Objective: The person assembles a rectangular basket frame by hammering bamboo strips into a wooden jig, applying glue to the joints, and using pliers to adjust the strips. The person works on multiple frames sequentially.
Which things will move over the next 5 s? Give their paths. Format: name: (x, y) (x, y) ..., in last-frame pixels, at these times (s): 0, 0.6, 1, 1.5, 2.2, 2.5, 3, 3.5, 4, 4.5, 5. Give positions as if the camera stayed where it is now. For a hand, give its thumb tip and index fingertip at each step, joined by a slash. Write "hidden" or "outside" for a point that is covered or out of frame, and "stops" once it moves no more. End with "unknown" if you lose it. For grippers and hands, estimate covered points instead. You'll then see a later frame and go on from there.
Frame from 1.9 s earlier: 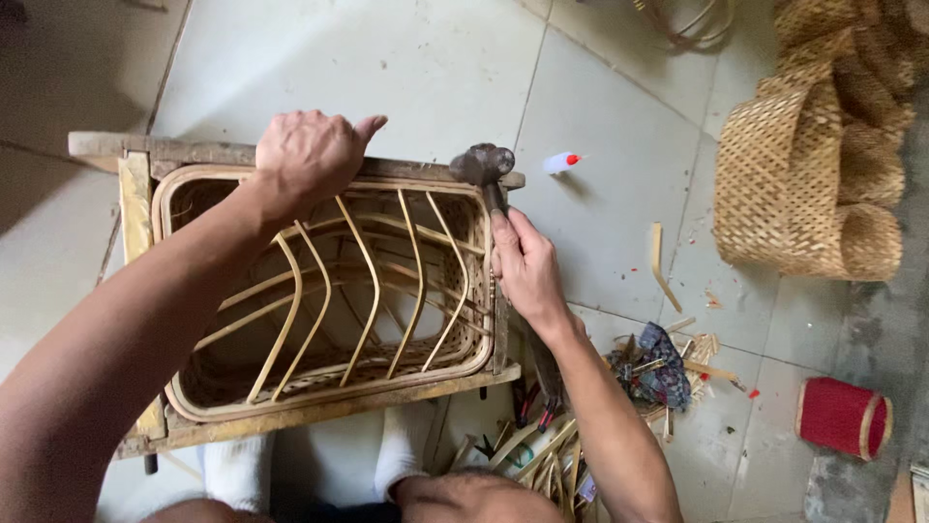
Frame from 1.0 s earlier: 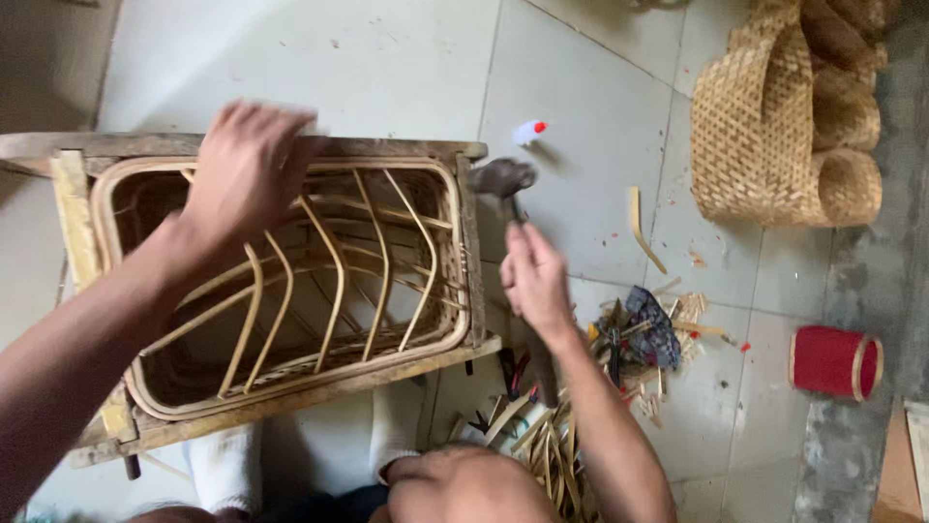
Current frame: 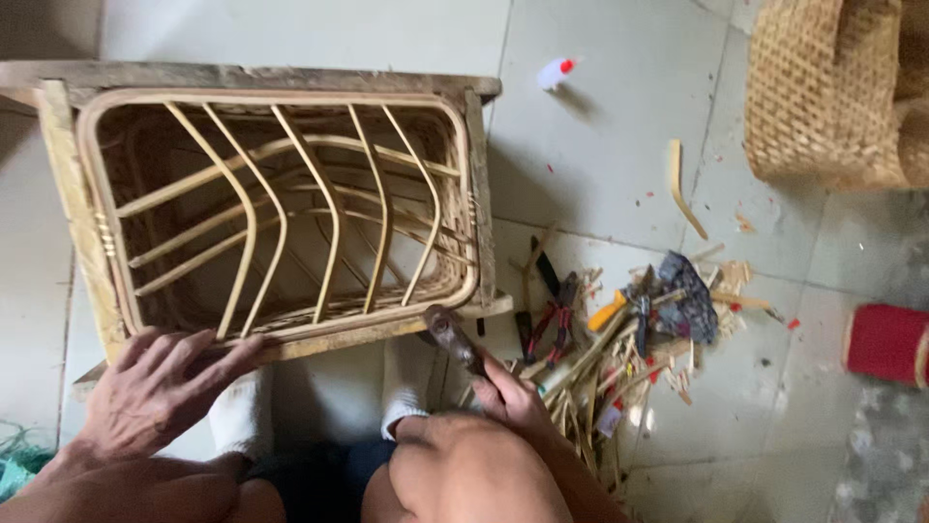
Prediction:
wooden jig with bamboo basket frame: (283, 218) (293, 208) (285, 83) (287, 72) (288, 110) (294, 124) (288, 107) (294, 110) (291, 108) (291, 111) (323, 94)
dark-handled hammer: (486, 378) (490, 362) (579, 163) (531, 196) (505, 284) (489, 258) (498, 202) (501, 69) (503, 147) (518, 277) (262, 306)
left hand: (219, 378)/(259, 325) (226, 362)/(250, 315) (117, 171)/(22, 105) (222, 161)/(171, 80) (187, 275)/(166, 236) (187, 275)/(165, 233) (184, 274)/(163, 235) (186, 269)/(167, 230) (185, 260)/(178, 224) (187, 276)/(172, 227) (231, 320)/(180, 253)
right hand: (482, 383)/(482, 348) (484, 357)/(474, 324) (558, 135)/(569, 121) (513, 171)/(523, 177) (483, 262)/(482, 260) (465, 230)/(468, 229) (476, 166)/(465, 167) outside/(458, 7) (494, 96)/(485, 117) (512, 255)/(510, 245) (247, 313)/(221, 267)

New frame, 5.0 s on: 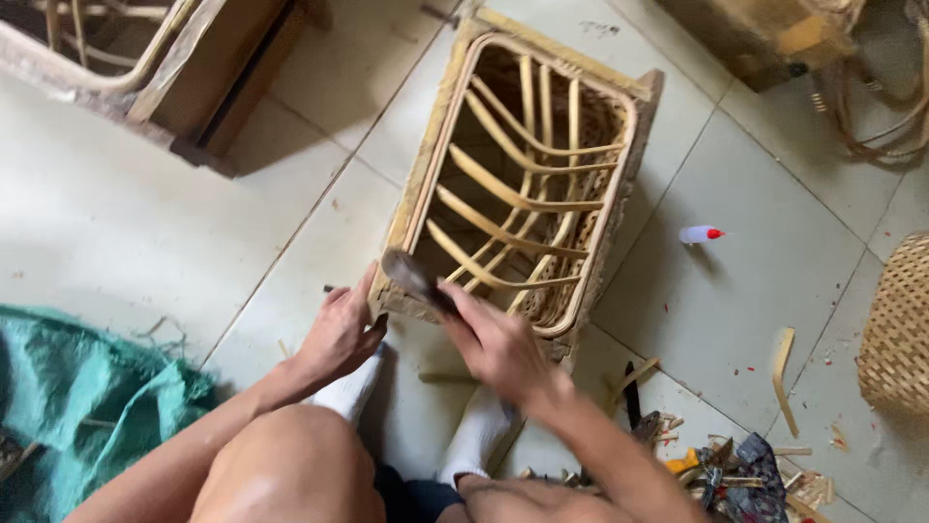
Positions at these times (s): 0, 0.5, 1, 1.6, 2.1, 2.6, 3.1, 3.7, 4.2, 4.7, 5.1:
wooden jig with bamboo basket frame: (520, 186) (518, 170) (513, 192) (489, 182) (497, 196) (482, 222) (482, 200) (481, 203) (457, 204) (450, 208) (451, 199)
dark-handled hammer: (467, 320) (453, 249) (483, 166) (603, 406) (593, 394) stops
red-handled pliers: (639, 439) (639, 439) (639, 439) (639, 439) (639, 439) (639, 439) (649, 444) (670, 407) (447, 222) (416, 210) (418, 210)
left hand: (380, 329)/(373, 264) (382, 328)/(372, 261) (377, 325)/(373, 255) (359, 313)/(349, 282) (368, 296)/(360, 256) (404, 331)/(404, 288) (405, 330)/(411, 288) (353, 263)/(351, 236) (384, 212)/(377, 181) (381, 215)/(373, 181) (373, 214)/(368, 184)
right hand: (451, 321)/(448, 282) (447, 247)/(441, 225) (474, 154)/(468, 169) (598, 392)/(613, 383) (584, 397)/(603, 379) (534, 437)/(537, 429) (595, 441)/(627, 433) (649, 422)/(648, 413) (482, 264)/(480, 256) (456, 249)/(466, 245) (462, 253)/(464, 254)

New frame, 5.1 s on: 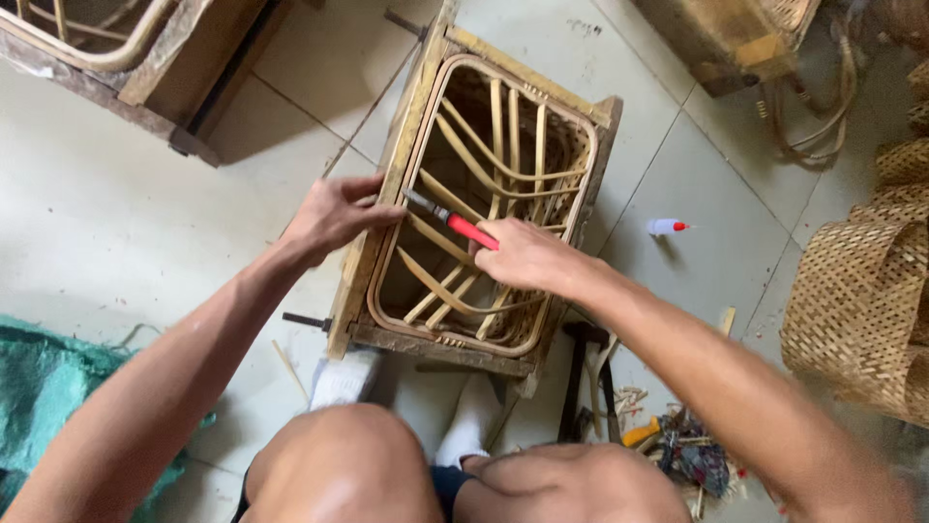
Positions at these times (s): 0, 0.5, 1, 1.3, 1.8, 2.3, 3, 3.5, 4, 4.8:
wooden jig with bamboo basket frame: (476, 206) (486, 201) (490, 212) (514, 217) (500, 207) (495, 205) (502, 205) (497, 210) (502, 199) (510, 197)
dark-handled hammer: (573, 381) (573, 381) (573, 381) (573, 381) (573, 381) (573, 381) (587, 388) (610, 407) (500, 389) (483, 370)
red-handled pliers: (457, 224) (443, 329) (427, 341) (632, 329) (564, 348) (566, 334) stops
left hand: (397, 219)/(387, 183) (371, 335)/(336, 287) (377, 337)/(350, 286) (382, 357)/(369, 306) (404, 358)/(417, 308) (401, 339)/(351, 252) (408, 333)/(369, 255) (405, 326)/(366, 245) (386, 307)/(356, 248) (351, 288)/(360, 257)
right hand: (491, 266)/(488, 264) (483, 362)/(484, 351) (468, 365)/(460, 344) (614, 345)/(608, 328) (559, 367)/(565, 367) (561, 364)/(578, 345) (580, 380)/(589, 359) (605, 372)/(595, 373) (479, 383)/(470, 343) (465, 374)/(453, 336)

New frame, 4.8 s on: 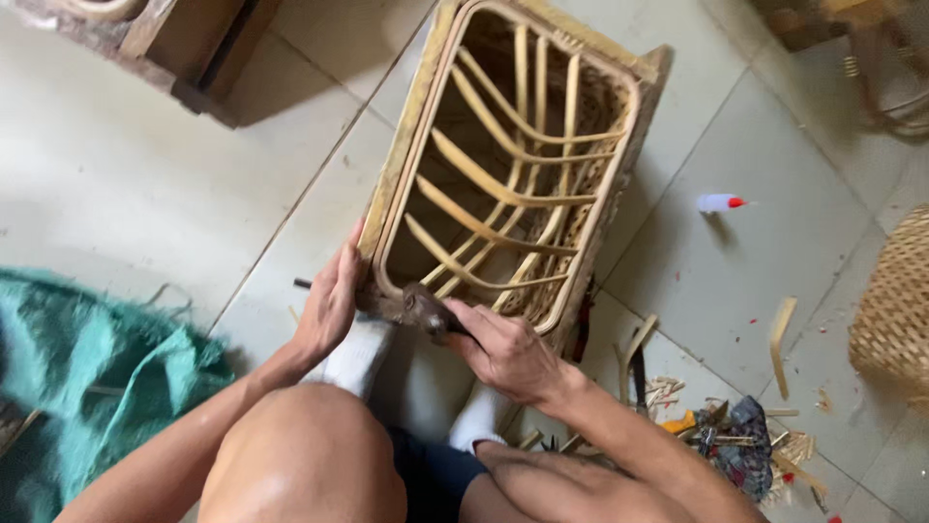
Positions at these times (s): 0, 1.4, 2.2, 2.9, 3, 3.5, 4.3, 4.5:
wooden jig with bamboo basket frame: (508, 167) (495, 177) (473, 168) (440, 179) (458, 186) (479, 215) (488, 208) (487, 207)
dark-handled hammer: (472, 337) (661, 377) (585, 398) (575, 389) stops
small glue bottle with red cap: (718, 203) (718, 203) (718, 203) (711, 203) (731, 199) (617, 109) (568, 57) (562, 54)
left hand: (349, 258)/(360, 229) (346, 261)/(333, 213) (363, 320)/(423, 300) (360, 322)/(374, 278) (369, 334)/(386, 286) (484, 91)/(447, 9) (465, 67)/(442, 52) (464, 68)/(441, 47)
right hand: (459, 343)/(446, 305) (620, 363)/(613, 362) (574, 380)/(586, 370) (689, 194)/(696, 205) (707, 189)/(717, 197) (591, 138)/(621, 97) (561, 91)/(577, 52) (558, 85)/(572, 51)

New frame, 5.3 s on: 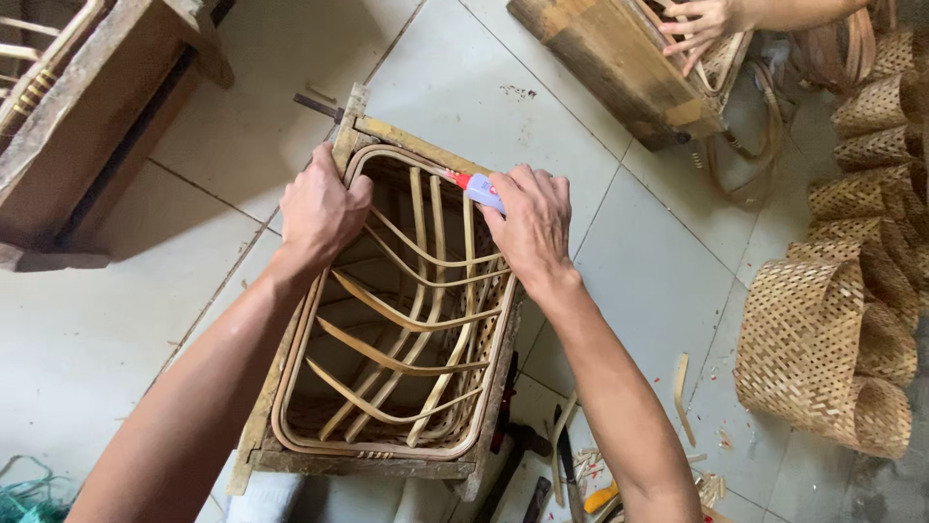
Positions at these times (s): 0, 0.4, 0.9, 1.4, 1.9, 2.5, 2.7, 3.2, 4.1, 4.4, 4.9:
wooden jig with bamboo basket frame: (395, 298) (395, 299) (387, 300) (383, 302) (381, 303) (377, 304) (376, 302) (379, 291) stops
small glue bottle with red cap: (480, 189) (513, 202) (535, 210) (556, 222) (557, 234) (529, 302) (531, 309) (518, 349) (502, 421) (496, 448) (484, 467)
left hand: (352, 179)/(329, 152) (351, 179)/(329, 152) (341, 179)/(326, 157) (337, 182)/(315, 162) (329, 182)/(312, 169) (327, 181)/(313, 158) (331, 178)/(317, 161) (330, 169)/(317, 153) (337, 163)/(304, 125) (312, 237)/(288, 193) (265, 428)/(234, 354)
right hand: (482, 202)/(490, 182) (507, 218)/(518, 193) (529, 224)/(538, 200) (546, 235)/(558, 211) (547, 247)/(562, 228) (524, 296)/(511, 306) (525, 307)/(511, 317) (511, 343)/(497, 350) (493, 419)/(481, 422) (483, 442)/(475, 450) (477, 457)/(467, 469)

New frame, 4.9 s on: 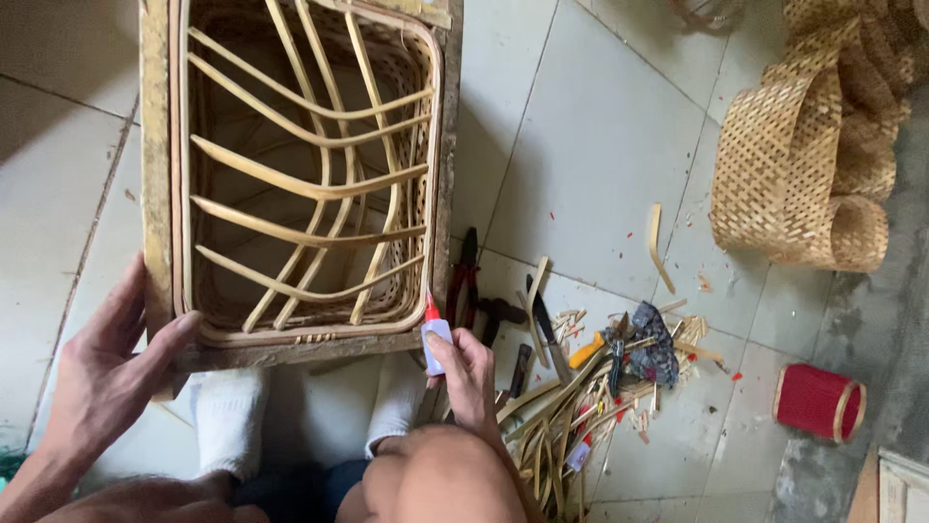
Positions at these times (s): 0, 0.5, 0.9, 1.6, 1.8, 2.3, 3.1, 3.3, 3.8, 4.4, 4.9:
wooden jig with bamboo basket frame: (305, 174) (295, 168) (302, 177) (310, 176) (308, 176) (314, 166) (320, 157) (317, 150) (321, 151) (328, 164) (331, 165)
small glue bottle with red cap: (434, 340) (442, 346) (440, 337) (423, 339) (420, 338) (406, 346) (340, 347) (339, 352) (303, 349) (210, 244) (191, 255)
left hand: (188, 330)/(135, 259) (214, 365)/(144, 281) (217, 367)/(129, 284) (224, 365)/(138, 286) (223, 367)/(136, 288) (232, 365)/(146, 290) (240, 367)/(154, 289) (239, 367)/(151, 293) (247, 365)/(156, 289) (206, 328)/(178, 281) (221, 328)/(181, 282)
right hand: (436, 337)/(431, 350) (428, 364)/(440, 337) (442, 351)/(449, 316) (430, 354)/(428, 321) (430, 353)/(426, 322) (412, 362)/(412, 332) (349, 358)/(343, 331) (342, 366)/(345, 338) (320, 361)/(320, 341) (235, 222)/(191, 209) (210, 240)/(174, 225)

